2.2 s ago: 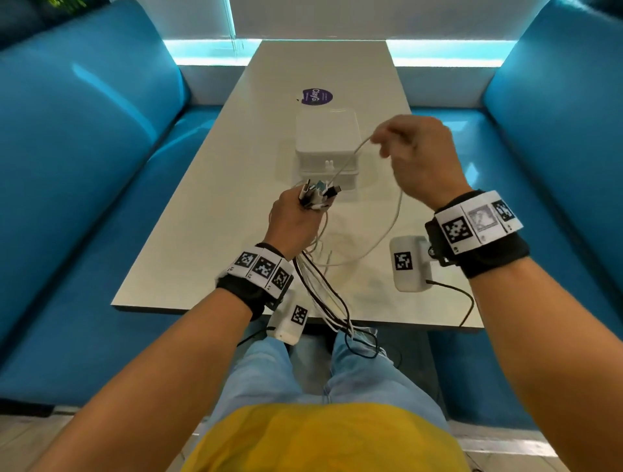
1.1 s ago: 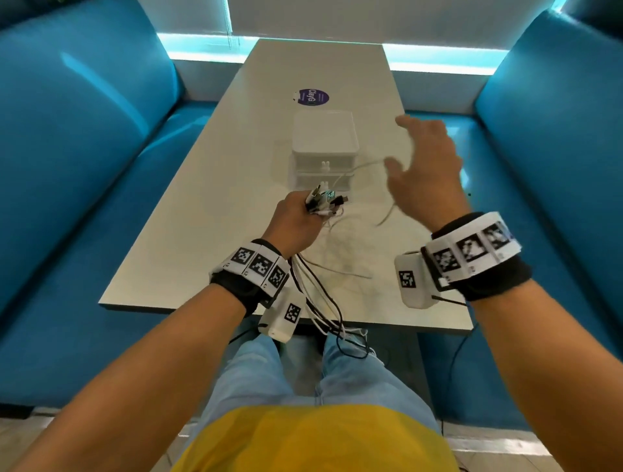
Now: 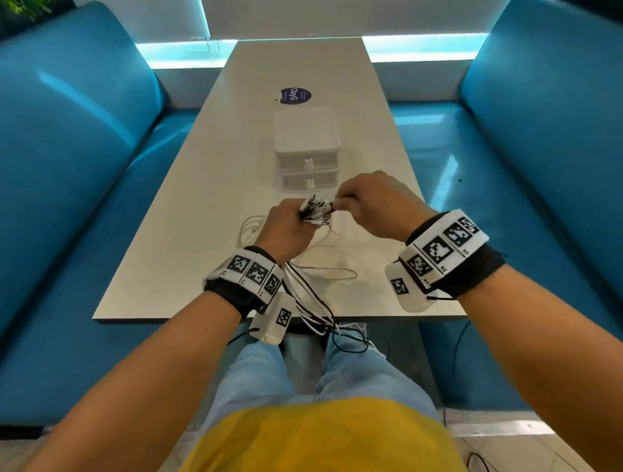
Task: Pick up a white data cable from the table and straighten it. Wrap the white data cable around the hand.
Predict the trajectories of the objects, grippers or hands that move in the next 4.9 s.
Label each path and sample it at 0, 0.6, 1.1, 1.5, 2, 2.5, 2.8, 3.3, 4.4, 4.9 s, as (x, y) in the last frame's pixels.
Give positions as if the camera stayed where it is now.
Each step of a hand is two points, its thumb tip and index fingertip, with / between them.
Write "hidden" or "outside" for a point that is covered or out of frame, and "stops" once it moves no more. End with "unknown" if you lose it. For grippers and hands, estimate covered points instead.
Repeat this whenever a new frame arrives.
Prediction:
bundle of black and white cables: (297, 261) (350, 250) (448, 283) (465, 274) (441, 263) (448, 330) (452, 325) (449, 319) (451, 306) (442, 313)
white data cable: (331, 269) (485, 307) (518, 359) (477, 362) (475, 363) (539, 379) (537, 364) (540, 362) (526, 338) (495, 350)
left hand: (320, 217)/(315, 226) (400, 189)/(397, 217) (535, 227)/(523, 262) (531, 194)/(512, 240) (504, 176)/(497, 223) (518, 324)/(503, 325) (525, 314)/(519, 317) (511, 300)/(509, 297) (514, 277)/(503, 278) (508, 297)/(498, 297)
right hand: (334, 200)/(338, 210) (512, 292)/(516, 308) (501, 370)/(487, 345) (440, 371)/(437, 378) (465, 411)/(472, 411) (499, 339)/(503, 331) (511, 307)/(516, 300) (533, 295)/(508, 283) (527, 283)/(524, 288) (513, 289)/(509, 290)

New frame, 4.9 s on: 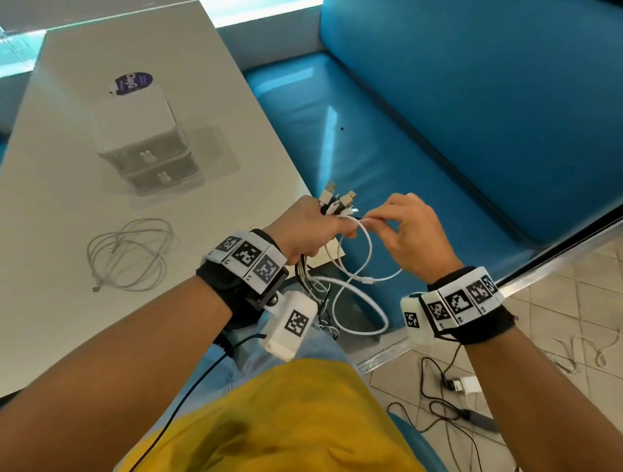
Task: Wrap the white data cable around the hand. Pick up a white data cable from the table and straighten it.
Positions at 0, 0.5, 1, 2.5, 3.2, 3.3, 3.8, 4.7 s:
bundle of black and white cables: (307, 265) (290, 257) (328, 260) (376, 236) (340, 159) (343, 169) (354, 264) (205, 272)
white data cable: (362, 279) (346, 306) hidden hidden hidden hidden hidden hidden
left hand: (357, 228)/(347, 231) (328, 216)/(340, 211) (343, 215)/(353, 221) (383, 244)/(369, 217) (340, 145)/(323, 168) (348, 156)/(316, 177) (388, 239)/(365, 228) (200, 212)/(198, 196)
right hand: (363, 219)/(363, 221) (381, 295)/(403, 300) (327, 183)/(325, 162) (372, 217)/(377, 206) (351, 263)/(365, 279) (354, 273)/(367, 288) (377, 307)/(370, 268) (140, 187)/(146, 189)

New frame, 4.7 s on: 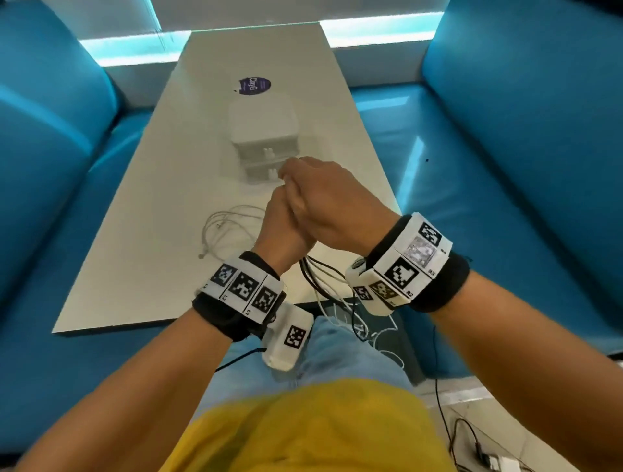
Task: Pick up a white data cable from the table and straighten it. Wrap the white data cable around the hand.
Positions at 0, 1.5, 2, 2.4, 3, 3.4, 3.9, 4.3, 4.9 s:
bundle of black and white cables: (313, 268) (230, 285) (246, 273) (238, 240) (287, 237) (379, 242) (434, 289) (453, 282) (434, 279)
white data cable: (232, 232) (251, 254) (266, 255) (315, 238) (379, 230) (443, 285) (462, 327) (475, 349) (470, 320)
left hand: (323, 213)/(327, 199) (226, 227)/(226, 232) (228, 206)/(233, 216) (213, 156)/(227, 176) (309, 161)/(319, 178) (435, 155)/(443, 187) (505, 233)/(504, 260) (502, 205)/(502, 233) (501, 210)/(484, 240)
right hand: (291, 182)/(289, 183) (225, 227)/(223, 216) (238, 221)/(246, 225) (328, 249)/(332, 253) (413, 214)/(425, 185) (476, 298)/(469, 323) (474, 340)/(474, 350) (431, 311)/(424, 294) (454, 314)/(442, 279)

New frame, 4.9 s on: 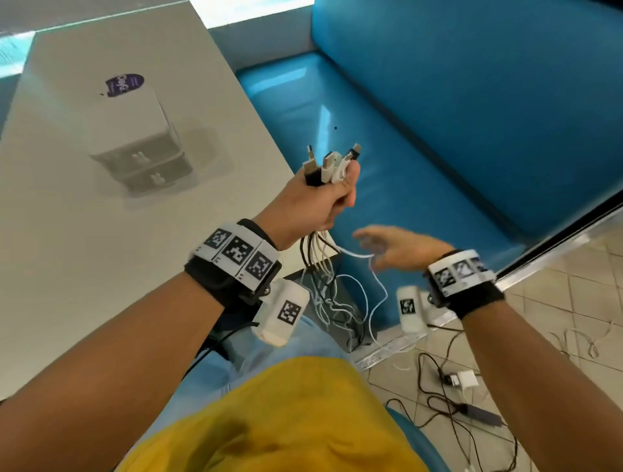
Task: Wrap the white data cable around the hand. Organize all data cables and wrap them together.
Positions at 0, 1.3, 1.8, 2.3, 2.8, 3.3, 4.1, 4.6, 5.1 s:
bundle of black and white cables: (313, 248) (313, 236) (339, 224) (357, 249) (367, 243) (344, 236) (335, 237) (327, 230) (325, 214)
left hand: (356, 164)/(346, 198) (337, 144)/(333, 133) (354, 141)/(339, 156) (390, 170)/(373, 176) (404, 187)/(396, 190) (384, 168)/(382, 166) (388, 175)/(388, 168) (369, 181)/(368, 175) (357, 133)/(354, 137)
right hand: (366, 271)/(351, 241) (282, 128)/(300, 153) (322, 182)/(311, 201) (370, 337)/(377, 332) (422, 219)/(380, 186) (326, 124)/(343, 157) (340, 104)/(337, 153) (336, 121)/(311, 141) (365, 101)/(311, 128)

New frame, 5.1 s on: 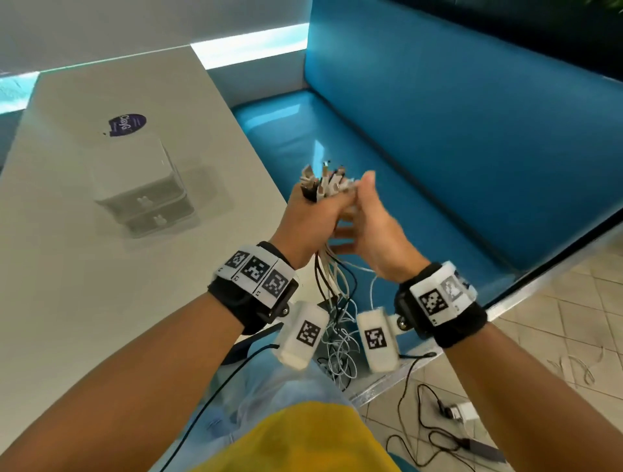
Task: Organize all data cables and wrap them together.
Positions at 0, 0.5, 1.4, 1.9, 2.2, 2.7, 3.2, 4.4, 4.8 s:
bundle of black and white cables: (329, 265) (297, 222) (305, 186) (176, 201) (168, 249) (196, 244) (186, 237) (117, 220) (131, 221)
left hand: (358, 190)/(356, 196) (286, 162)/(275, 181) (310, 199)/(286, 242) (168, 212)/(170, 239) (135, 247)/(151, 250) (131, 260)/(145, 245) (112, 239)/(132, 224) (163, 242)/(170, 238) (183, 243)/(185, 253)
right hand: (366, 165)/(316, 186) (314, 228)/(321, 249) (311, 152)/(333, 187) (183, 167)/(211, 191) (99, 253)/(101, 246) (92, 259)/(105, 266) (66, 247)/(91, 257) (88, 175)/(109, 219) (85, 183)/(100, 215)

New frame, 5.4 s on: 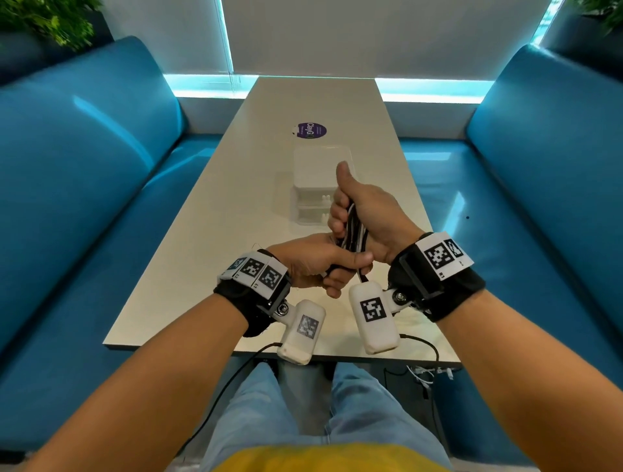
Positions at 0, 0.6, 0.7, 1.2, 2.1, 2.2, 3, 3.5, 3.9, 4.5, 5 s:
bundle of black and white cables: (354, 232) (338, 249) (335, 253) (331, 264) (296, 239) (300, 243) (310, 246) (308, 239) (322, 232) (320, 227) (331, 223)
left hand: (374, 258)/(363, 273) (359, 265)/(352, 273) (358, 277)/(356, 273) (353, 261)/(344, 250) (312, 228)/(308, 244) (321, 218)/(309, 255) (334, 268)/(343, 271) (335, 264)/(313, 266) (345, 264)/(325, 261) (323, 217)/(323, 249) (340, 213)/(356, 237)
right hand: (338, 160)/(346, 203) (323, 160)/(330, 205) (319, 169)/(328, 208) (310, 153)/(326, 192) (306, 266)/(320, 268) (305, 260)/(312, 262) (302, 255)/(324, 219) (315, 237)/(327, 234) (308, 227)/(318, 200) (338, 225)/(329, 259) (344, 215)/(320, 222)

